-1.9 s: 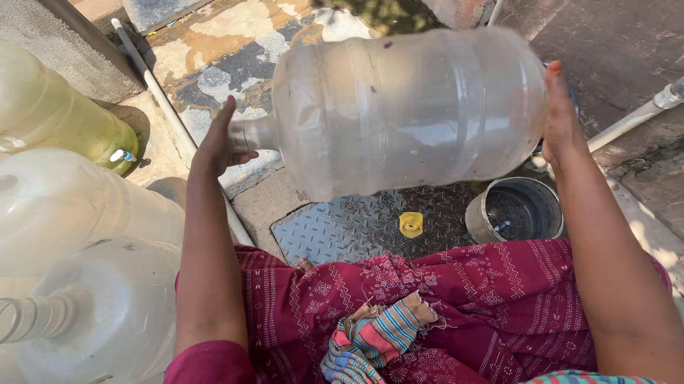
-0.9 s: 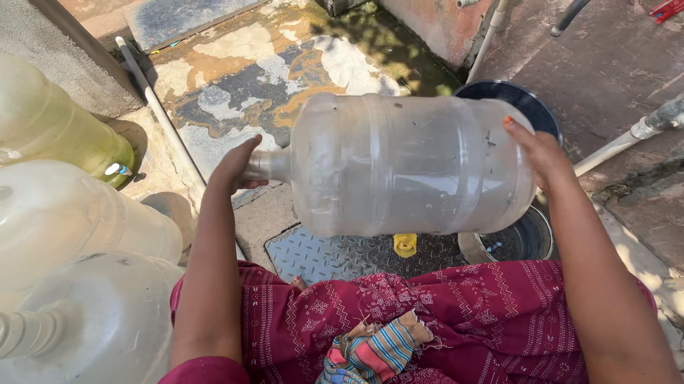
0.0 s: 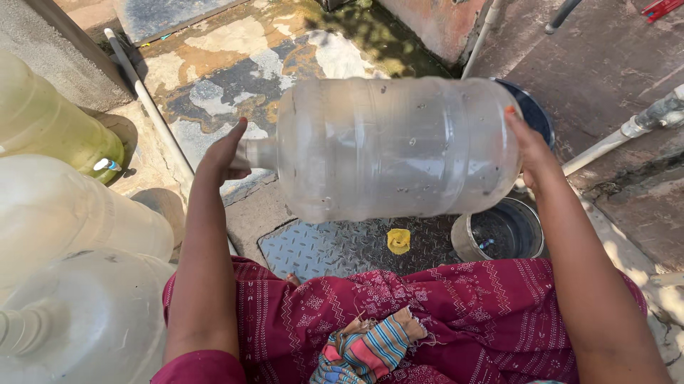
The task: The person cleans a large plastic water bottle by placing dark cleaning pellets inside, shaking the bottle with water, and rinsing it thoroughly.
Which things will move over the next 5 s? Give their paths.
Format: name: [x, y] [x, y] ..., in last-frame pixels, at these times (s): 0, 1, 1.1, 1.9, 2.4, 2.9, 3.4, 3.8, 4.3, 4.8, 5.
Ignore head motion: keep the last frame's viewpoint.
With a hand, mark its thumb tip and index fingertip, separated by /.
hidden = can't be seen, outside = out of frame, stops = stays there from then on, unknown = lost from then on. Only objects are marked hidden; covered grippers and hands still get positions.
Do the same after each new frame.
large clear plastic water bottle: [393, 148] [387, 157] [381, 166] [395, 122] [421, 66] [397, 174] [444, 86] [390, 158] [439, 58] [394, 181] [405, 121]
left hand: [244, 123]/[244, 147] [233, 129]/[244, 159] [236, 132]/[238, 152] [220, 118]/[236, 139] [185, 94]/[188, 90] [262, 132]/[259, 154] [180, 95]/[208, 103] [250, 137]/[247, 151] [181, 91]/[186, 91] [264, 143]/[257, 162] [239, 109]/[238, 112]
right hand: [512, 112]/[496, 123] [491, 116]/[487, 129] [473, 122]/[480, 146] [559, 95]/[512, 92] [659, 108]/[622, 61] [489, 135]/[494, 159] [637, 108]/[606, 72] [505, 119]/[496, 136] [655, 98]/[621, 58] [488, 130]/[488, 152] [541, 107]/[537, 108]

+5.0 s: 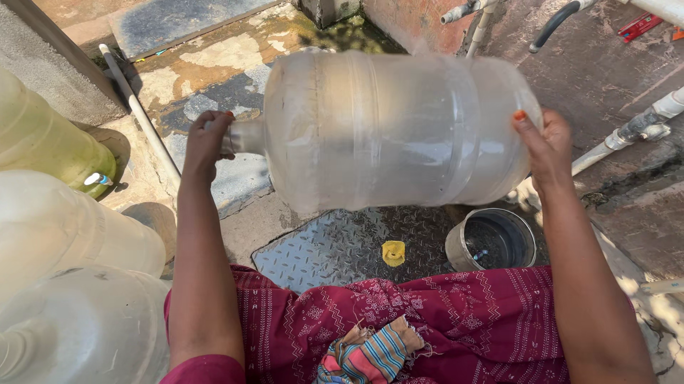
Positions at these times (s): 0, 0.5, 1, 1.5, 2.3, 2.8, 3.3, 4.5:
large clear plastic water bottle: [393, 130] [400, 96] [409, 95] [406, 110] [445, 89] [388, 167] [419, 85] [389, 177]
left hand: [230, 119]/[228, 122] [206, 107]/[226, 121] [186, 95]/[188, 94] [215, 113]/[234, 130] [197, 112]/[202, 112] [248, 142]/[248, 159] [189, 106]/[201, 114] [245, 141]/[250, 167]
right hand: [522, 117]/[518, 118] [584, 108]/[549, 85] [587, 107]/[576, 86] [570, 109]/[539, 89] [599, 120]/[572, 90] [492, 132]/[485, 145] [596, 118]/[561, 90] [490, 127]/[479, 140]

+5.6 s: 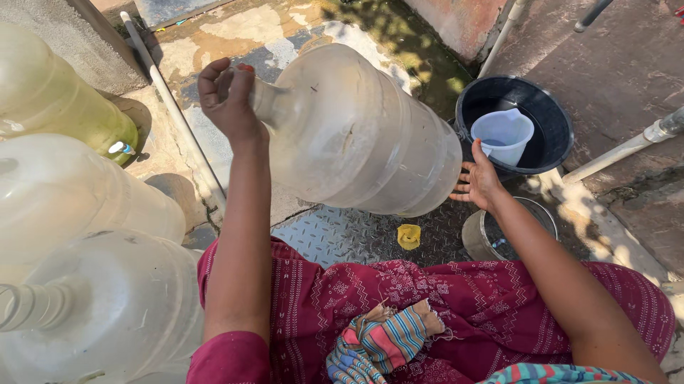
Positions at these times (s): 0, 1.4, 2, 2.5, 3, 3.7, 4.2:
large clear plastic water bottle: [361, 133] [367, 130] [410, 42] [374, 175] [430, 59] [432, 45] [391, 96]
left hand: [248, 69]/[226, 61] [275, 111]/[255, 89] [259, 83]/outside [299, 112]/[269, 132] [259, 129]/outside [182, 82]/[208, 36] [288, 88]/[263, 83]
right hand: [480, 139]/[457, 160] [493, 165]/[480, 197] [607, 78]/[569, 67] [510, 153]/[496, 172] [654, 70]/[611, 63] [663, 69]/[632, 69] [552, 116]/[530, 138]

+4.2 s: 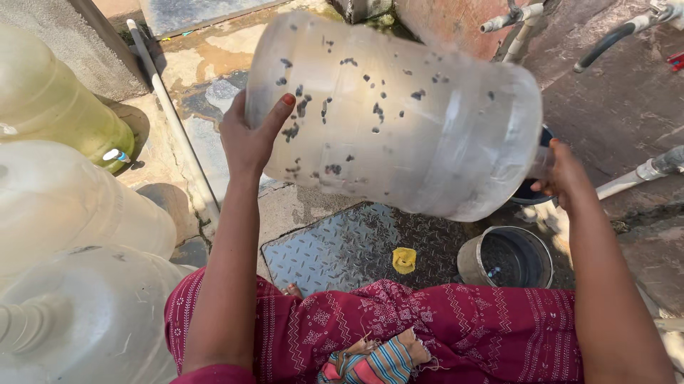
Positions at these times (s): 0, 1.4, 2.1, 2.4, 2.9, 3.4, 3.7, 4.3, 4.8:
large clear plastic water bottle: [393, 117] [401, 101] [384, 193] [423, 78] [408, 108] [436, 90] [433, 101] [416, 80] [409, 101]
left hand: [290, 108]/[267, 100] [240, 100]/[238, 78] [309, 137]/[279, 157] [220, 117]/[211, 52] [293, 102]/[266, 86] [186, 126]/[214, 65] [310, 121]/[270, 66] [214, 105]/[212, 56] [292, 110]/[256, 81]
right hand: [554, 143]/[532, 163] [600, 130]/[582, 131] [519, 171]/[506, 196] [671, 121]/[635, 122] [588, 135]/[551, 149] [649, 122]/[625, 105] [609, 125]/[584, 111] [656, 114]/[620, 117] [576, 137]/[543, 151]

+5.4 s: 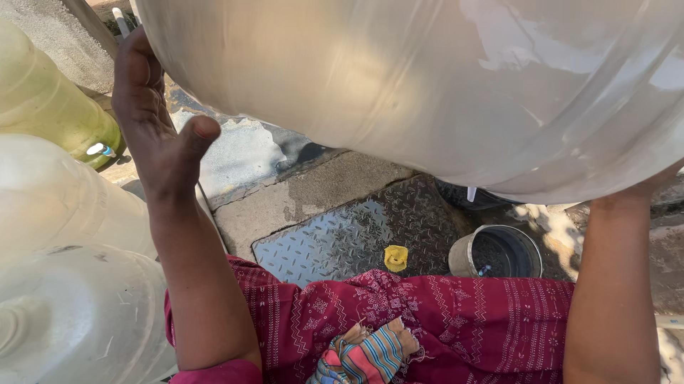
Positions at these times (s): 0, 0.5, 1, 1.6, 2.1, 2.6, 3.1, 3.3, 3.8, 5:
large clear plastic water bottle: [422, 75] [374, 187] [420, 86] [374, 166] [403, 98] [374, 121] [439, 108] [387, 191] [419, 101] [431, 93]
left hand: [221, 132]/[169, 31] [297, 137]/[268, 156] [259, 151]/[167, 52] [275, 129]/[251, 141] [251, 146]/[178, 54] [250, 111]/[236, 87] [294, 125]/[264, 82] [306, 140]/[277, 163] [244, 176]/[166, 73] [286, 113]/[250, 60]
right hand: [676, 103]/[641, 97] [515, 158]/[496, 189] [675, 105]/[629, 95] [531, 152]/[511, 171] [614, 120]/[570, 121] [547, 138]/[532, 143] [612, 125]/[575, 135] [528, 172]/[517, 200] [669, 107]/[614, 110] [615, 121]/[592, 108]

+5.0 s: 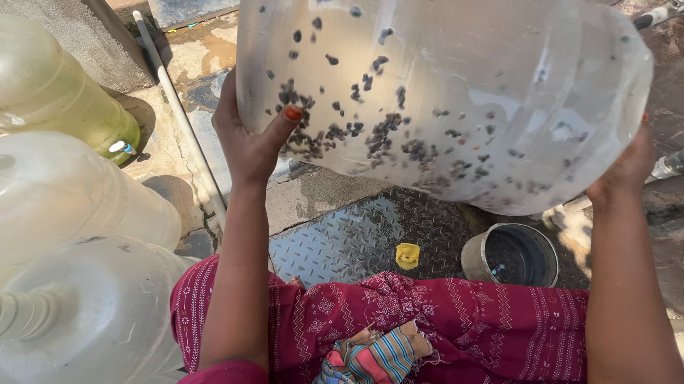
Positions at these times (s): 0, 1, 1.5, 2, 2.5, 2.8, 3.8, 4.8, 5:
large clear plastic water bottle: [440, 94] [408, 103] [444, 82] [416, 127] [437, 76] [443, 92] [445, 96] [417, 113] [388, 193]
left hand: [297, 113]/[263, 62] [286, 96]/[262, 77] [249, 123]/[227, 69] [304, 111]/[278, 98] [227, 135]/[203, 67] [289, 142]/[245, 77] [304, 126]/[263, 72] [295, 108]/[267, 94] [309, 136]/[281, 154]
right hand: [630, 121]/[606, 109] [582, 132]/[561, 138] [683, 115]/[654, 112] [594, 134]/[561, 149] [668, 112]/[650, 99] [652, 115]/[605, 117] [634, 119]/[596, 120] [606, 125]/[583, 129] [536, 160]/[526, 179]

